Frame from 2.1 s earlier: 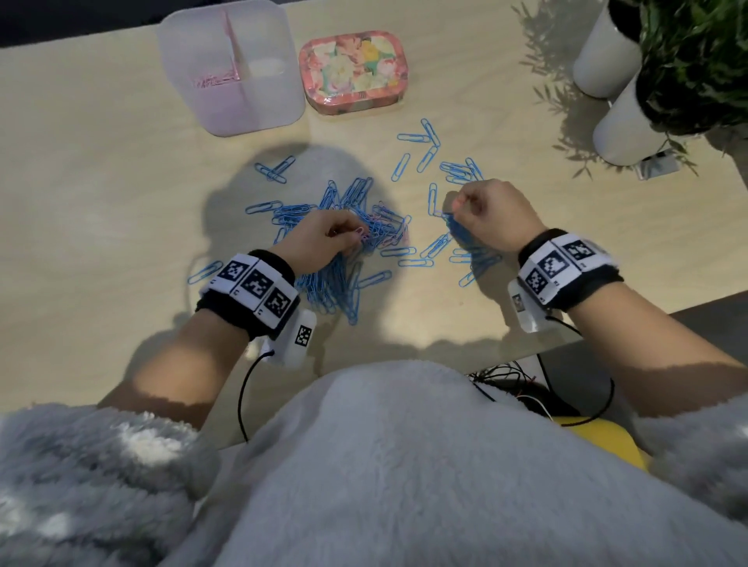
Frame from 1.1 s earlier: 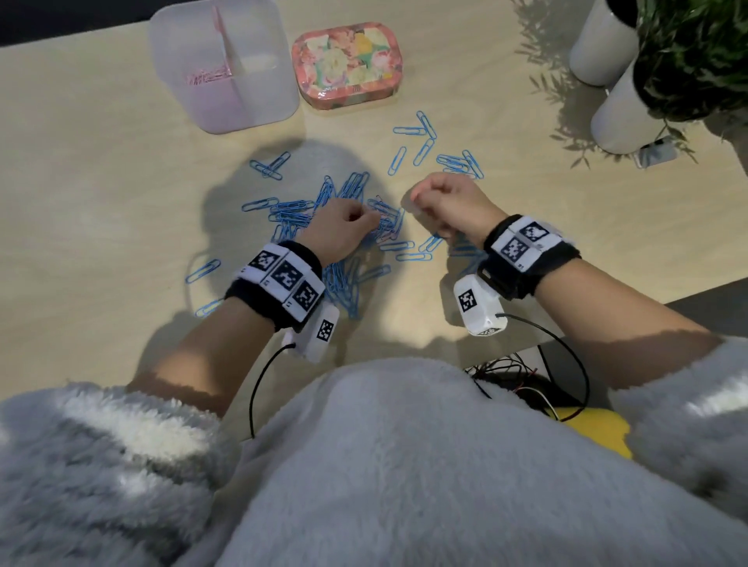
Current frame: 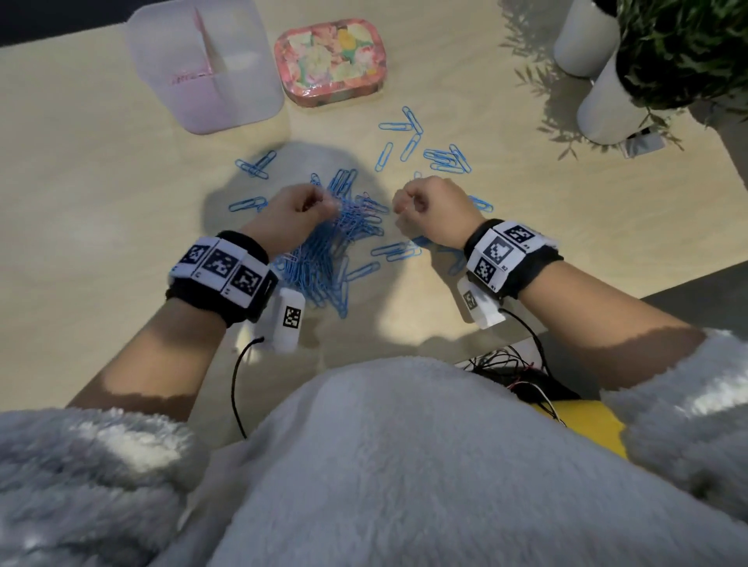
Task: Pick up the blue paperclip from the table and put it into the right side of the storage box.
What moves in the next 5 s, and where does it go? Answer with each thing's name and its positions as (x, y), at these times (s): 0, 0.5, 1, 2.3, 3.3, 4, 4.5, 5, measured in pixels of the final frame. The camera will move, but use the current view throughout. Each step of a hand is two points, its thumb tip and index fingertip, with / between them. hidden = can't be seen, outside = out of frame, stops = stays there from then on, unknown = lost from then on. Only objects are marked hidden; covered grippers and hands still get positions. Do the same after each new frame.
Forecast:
pile of blue paperclips: (321, 248) (321, 248) (321, 248) (321, 248) (321, 248) (335, 252) (339, 249) (343, 259)
small bunch of pink paperclips: (337, 208) (340, 212) hidden hidden (188, 74) stops
left hand: (337, 202)/(335, 215) (341, 215)/(344, 206) (363, 190)/(357, 204) (250, 114)/(249, 115) (169, 180)/(183, 166) (283, 265)/(279, 237) (290, 214)/(293, 205) (319, 210)/(317, 207)
right hand: (406, 213)/(396, 214) (391, 206)/(390, 213) (383, 197)/(393, 199) (400, 170)/(402, 176) (156, 1)/(150, 11) (379, 224)/(371, 222) (357, 200)/(357, 201) (353, 206)/(354, 211)

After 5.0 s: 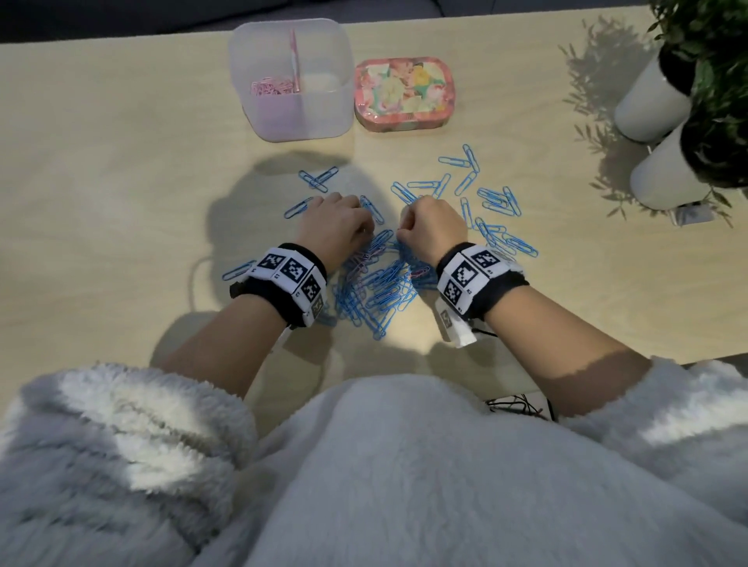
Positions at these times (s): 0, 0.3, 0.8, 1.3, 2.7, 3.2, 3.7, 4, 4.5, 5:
pile of blue paperclips: (380, 278) (389, 280) (389, 286) (386, 289) (375, 267) (356, 248) (365, 246) (352, 257) stops
small bunch of pink paperclips: hidden hidden hidden (444, 232) (477, 229) hidden hidden hidden hidden hidden
left hand: (372, 230)/(369, 227) (383, 234)/(385, 223) (399, 256)/(408, 247) (419, 263)/(407, 250) (370, 250)/(361, 241) (396, 287)/(391, 278) (374, 259)/(373, 262) (294, 251)/(304, 254) (316, 307)/(308, 305) (314, 303)/(318, 301)
right hand: (403, 231)/(403, 235) (449, 203)/(448, 207) (455, 221)/(448, 227) (444, 232)/(452, 235) (482, 235)/(478, 225) (415, 297)/(419, 290) (395, 314)/(398, 305) (422, 283)/(417, 274) (423, 297)/(426, 297) (350, 287)/(353, 285)

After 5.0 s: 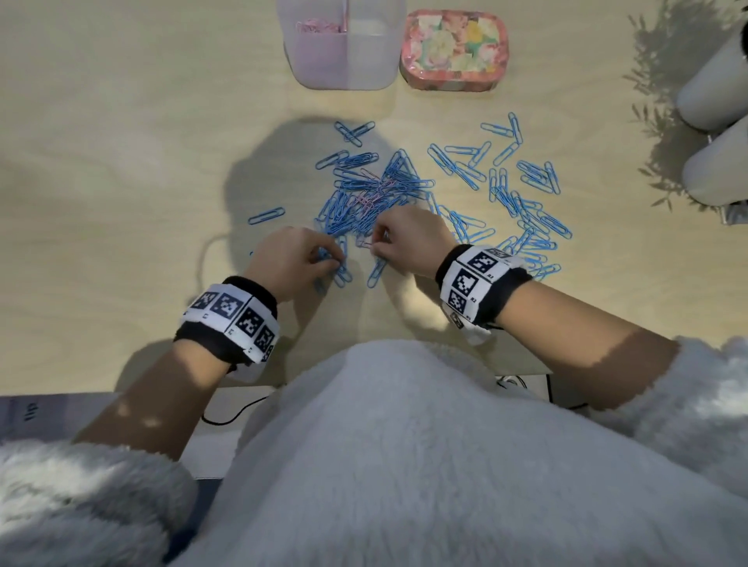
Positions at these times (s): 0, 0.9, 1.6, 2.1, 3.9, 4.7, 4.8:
small bunch of pink paperclips: hidden (484, 194) hidden hidden hidden (434, 182) (434, 167)
left hand: (337, 256)/(341, 256) (350, 191)/(349, 192) (336, 182)/(331, 189) (358, 175)/(338, 188) outside (372, 174)/(371, 172) (371, 178)/(366, 173)
right hand: (375, 246)/(377, 245) (484, 192)/(470, 183) (461, 195)/(447, 192) (409, 186)/(409, 185) (427, 166)/(406, 167) (426, 189)/(439, 184) (431, 172)/(437, 169)

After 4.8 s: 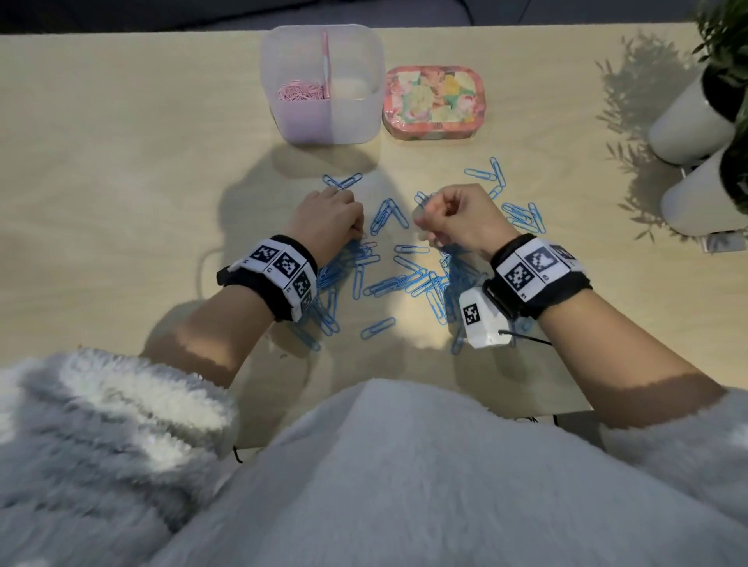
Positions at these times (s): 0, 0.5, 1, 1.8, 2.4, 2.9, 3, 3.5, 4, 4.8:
pile of blue paperclips: (392, 276) (392, 276) (392, 276) (392, 276) (412, 261) (425, 274) stops
small bunch of pink paperclips: (421, 217) hidden hidden hidden hidden (394, 177) (369, 121) (304, 91) stops
left hand: (360, 229)/(356, 223) (327, 217)/(332, 223) (340, 236)/(337, 236) (286, 251)/(286, 258) (321, 247)/(312, 242) (292, 233)/(292, 237) (287, 214)/(286, 221) (262, 65)/(284, 64) (283, 119)/(290, 106) (318, 337)/(299, 301)
right hand: (419, 221)/(424, 220) (396, 224)/(385, 220) (407, 239)/(408, 243) (342, 285)/(340, 274) (347, 267)/(347, 255) (403, 164)/(392, 180) (391, 119)/(369, 125) (337, 45)/(330, 43) (529, 179)/(532, 179) (515, 287)/(557, 250)

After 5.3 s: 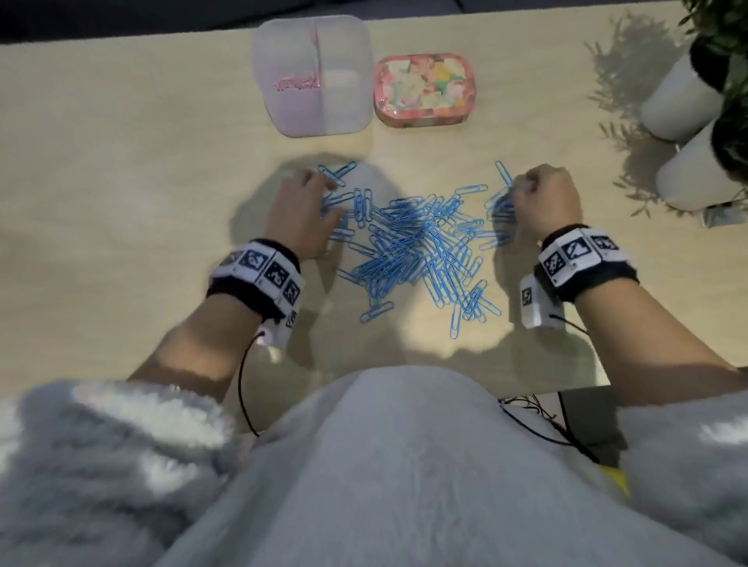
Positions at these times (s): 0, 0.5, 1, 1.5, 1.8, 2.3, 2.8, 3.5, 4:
pile of blue paperclips: (415, 246) (394, 250) (389, 256) (404, 247) stops
bunch of blue paperclips: hidden (393, 215) (390, 215) (378, 70) (355, 58) (344, 77) stops
small bunch of blue paperclips: hidden hidden (358, 213) (330, 196) (328, 175) (343, 59) (338, 79) hidden hidden
small bunch of blue paperclips: hidden hidden hidden hidden hidden hidden (279, 237) (296, 230) (308, 240)
bunch of blue paperclips: hidden hidden hidden (333, 253) (333, 253) (333, 253) (333, 253) (317, 251) (327, 262)
left hand: (340, 203)/(332, 184) (369, 232)/(366, 194) (351, 219)/(351, 202) (330, 206)/(329, 197) (328, 185)/(330, 175) (341, 58)/(335, 67) (256, 249)/(252, 223) (286, 237)/(291, 223) (297, 241)/(298, 233)
right hand: (522, 186)/(524, 181) (380, 231)/(404, 204) (397, 220)/(396, 217) (366, 70)/(376, 61) (338, 52)/(353, 41) (410, 65)/(401, 83) (368, 195)/(369, 192) (314, 251)/(313, 239) (333, 260)/(332, 253)

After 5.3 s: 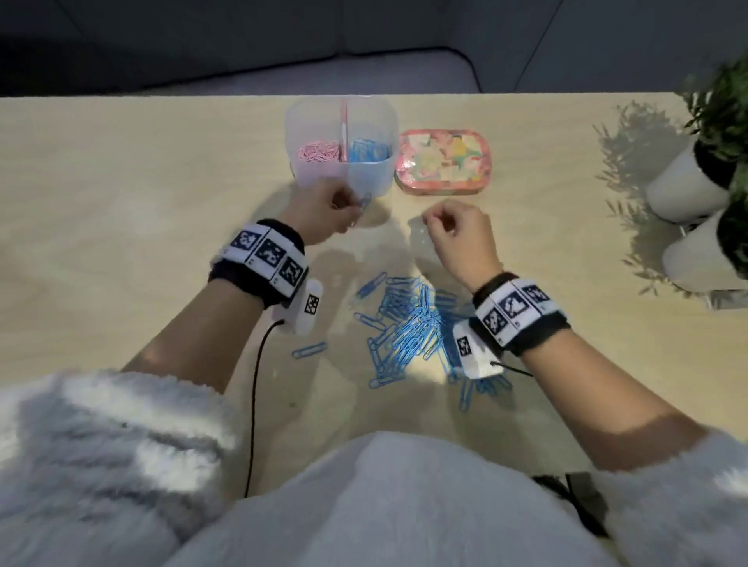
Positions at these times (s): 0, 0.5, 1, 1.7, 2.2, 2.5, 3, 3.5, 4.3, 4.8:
pile of blue paperclips: (421, 327) (433, 327) (414, 336) (410, 341) (435, 343) stops
small bunch of blue paperclips: (362, 206) (374, 150) hidden hidden hidden hidden hidden hidden hidden hidden
bunch of blue paperclips: hidden hidden (400, 300) (386, 305) (419, 218) (393, 122) (370, 151) stops
blue paperclip: (309, 351) (309, 351) (343, 323) (356, 313) (365, 305) (366, 303) (371, 305) (361, 265) hidden hidden
bunch of blue paperclips: hidden hidden hidden hidden (398, 300) (398, 300) (398, 300) (379, 313) (410, 296) (391, 118)
left hand: (353, 215)/(355, 212) (365, 190)/(367, 185) (340, 333)/(339, 324) (368, 300)/(378, 287) (372, 315)/(372, 296) (355, 303)/(364, 298) (357, 298)/(366, 294) (347, 269)/(350, 260) (369, 122)/(369, 119) (327, 296)/(323, 293)
right hand: (432, 220)/(424, 226) (507, 274)/(502, 264) (416, 279)/(417, 276) (402, 302)/(387, 289) (410, 206)/(412, 207) (383, 118)/(390, 113) (406, 226)/(403, 227) (391, 337)/(386, 316) (415, 294)/(402, 287) (383, 117)/(392, 108)

